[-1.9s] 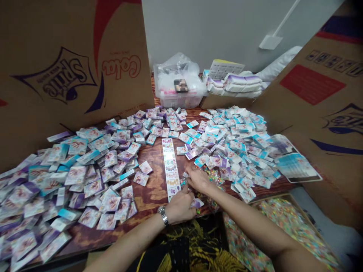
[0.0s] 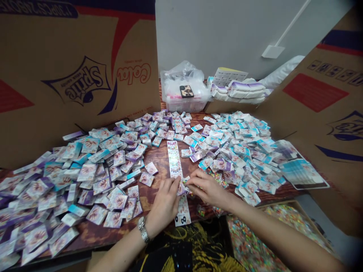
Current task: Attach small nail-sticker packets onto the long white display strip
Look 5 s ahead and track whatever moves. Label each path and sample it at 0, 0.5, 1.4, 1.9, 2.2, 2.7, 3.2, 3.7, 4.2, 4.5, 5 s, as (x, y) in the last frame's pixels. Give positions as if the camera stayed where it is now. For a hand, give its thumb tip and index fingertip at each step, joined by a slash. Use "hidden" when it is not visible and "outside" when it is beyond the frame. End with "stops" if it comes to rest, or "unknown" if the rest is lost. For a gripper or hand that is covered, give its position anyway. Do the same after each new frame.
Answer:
small purple and white box: (181, 189) (182, 189) (183, 188) (182, 187) (183, 187) (182, 187) (181, 186) (181, 182) (177, 183) stops
left hand: (176, 195)/(183, 176) (175, 194)/(182, 176) (173, 197)/(185, 178) (176, 194)/(183, 177) (175, 192)/(184, 178) (175, 192)/(183, 179) (179, 192)/(182, 180) (176, 191)/(181, 179) (173, 190)/(178, 177) (173, 190)/(174, 173) (173, 190)/(171, 171)
right hand: (191, 187)/(186, 186) (188, 186)/(182, 179) (188, 185)/(185, 179) (184, 184)/(186, 178) (184, 185)/(187, 180) (187, 186)/(183, 182) (187, 181)/(185, 173) (185, 181)/(186, 170) (182, 182)/(177, 178) (180, 180)/(177, 177) (180, 194)/(175, 178)

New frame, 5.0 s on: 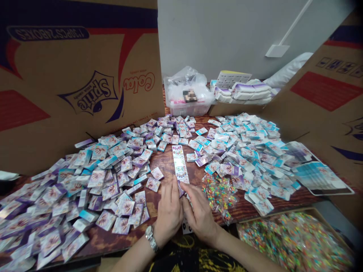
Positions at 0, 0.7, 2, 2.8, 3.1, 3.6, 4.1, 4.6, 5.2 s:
small blue and white box: (191, 157) (191, 157) (191, 157) (191, 157) (194, 156) (195, 156) (186, 176) (177, 180) (180, 187)
white nail-sticker strip: (181, 172) (181, 172) (178, 195) (190, 191) (208, 171) (209, 183) (194, 194) (200, 196) (202, 201)
left hand: (179, 196)/(177, 177) (141, 166)/(134, 150) (187, 201)/(189, 192) (192, 195)/(192, 189) (198, 165)/(198, 161) (200, 161)/(198, 158) (191, 175)/(190, 170) (183, 181)/(178, 169) (184, 190)/(179, 178)
right hand: (186, 201)/(181, 185) (185, 184)/(179, 166) (190, 196)/(180, 189) (192, 191)/(191, 189) (211, 175)/(208, 173) (214, 184)/(210, 184) (200, 189)/(196, 190) (202, 198)/(199, 196) (204, 202)/(200, 197)

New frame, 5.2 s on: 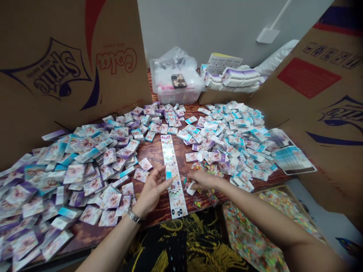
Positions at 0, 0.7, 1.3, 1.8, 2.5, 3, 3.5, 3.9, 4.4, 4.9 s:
small blue and white box: (169, 176) (171, 178) (170, 177) (173, 182) (174, 184) (175, 183) (175, 182) (176, 180) stops
white nail-sticker strip: (191, 188) (190, 182) (193, 176) (176, 177) hidden hidden hidden hidden hidden hidden
left hand: (173, 179)/(168, 167) (174, 182)/(173, 170) (173, 183)/(169, 169) (172, 188)/(174, 173) (172, 189)/(175, 173) (173, 189)/(176, 173) (173, 189)/(174, 173) (170, 188)/(175, 171) (167, 186)/(174, 171) (167, 184)/(174, 170)
right hand: (193, 188)/(189, 184) (191, 184)/(185, 180) (195, 175)/(190, 171) (186, 183)/(177, 183) (183, 186)/(174, 183) (179, 179)/(179, 172) (181, 180)/(175, 181) (177, 179)/(180, 171) (175, 178)/(179, 174) (175, 177)/(178, 175)

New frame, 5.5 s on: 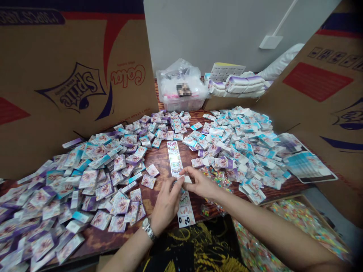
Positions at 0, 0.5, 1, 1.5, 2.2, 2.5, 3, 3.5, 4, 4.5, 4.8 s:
small blue and white box: (185, 182) (182, 179) (179, 179) (178, 180) (179, 178) (178, 179) (178, 180) (166, 177) (128, 158) (64, 147) (64, 147)
left hand: (176, 192)/(184, 178) (176, 189)/(180, 178) (174, 188)/(180, 176) (174, 188)/(176, 171) (177, 188)/(175, 168) (175, 188)/(175, 170) (174, 187)/(173, 170) (168, 170)/(170, 166) (128, 163)/(122, 149) (177, 201)/(179, 187) (186, 210)/(187, 195)
right hand: (182, 183)/(180, 175) (185, 182)/(182, 178) (181, 179)/(180, 176) (181, 180)/(177, 179) (183, 189)/(180, 172) (184, 180)/(182, 170) (183, 187)/(180, 172) (168, 199)/(170, 165) (172, 190)/(169, 166) (181, 180)/(173, 161) (180, 183)/(172, 169)

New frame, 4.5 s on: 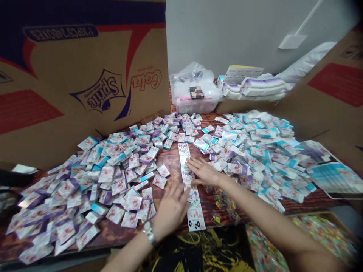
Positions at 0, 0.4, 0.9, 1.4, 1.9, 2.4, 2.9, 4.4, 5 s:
small purple and white box: (210, 167) (210, 167) (210, 167) (210, 167) (210, 167) (210, 167) (210, 167) (186, 189) (186, 194)
white nail-sticker strip: (189, 184) (189, 184) (190, 180) (191, 194) (186, 188) (188, 191) (202, 189) (202, 172) hidden
left hand: (189, 205)/(191, 190) (197, 215)/(198, 200) (183, 186)/(196, 191) (187, 190)/(194, 189) (193, 194)/(193, 186) (187, 189)/(191, 190) (204, 191)/(201, 186) (187, 197)/(187, 180) (189, 202)/(190, 183)
right hand: (192, 184)/(185, 164) (191, 186)/(183, 171) (200, 185)/(190, 182) (201, 185)/(193, 181) (195, 191)/(186, 185) (194, 195)/(190, 195) (209, 191)/(208, 193) (206, 176)/(204, 170) (199, 200)/(192, 204)

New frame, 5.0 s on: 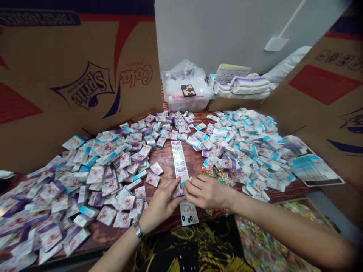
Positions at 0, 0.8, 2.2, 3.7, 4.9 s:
left hand: (181, 197)/(182, 178) (177, 192)/(180, 175) (178, 191)/(181, 180) (178, 189)/(176, 172) (128, 141)/(113, 121)
right hand: (191, 194)/(185, 198) (182, 183)/(181, 178) (185, 183)/(185, 172) (182, 181)/(179, 178) (183, 183)/(177, 164)

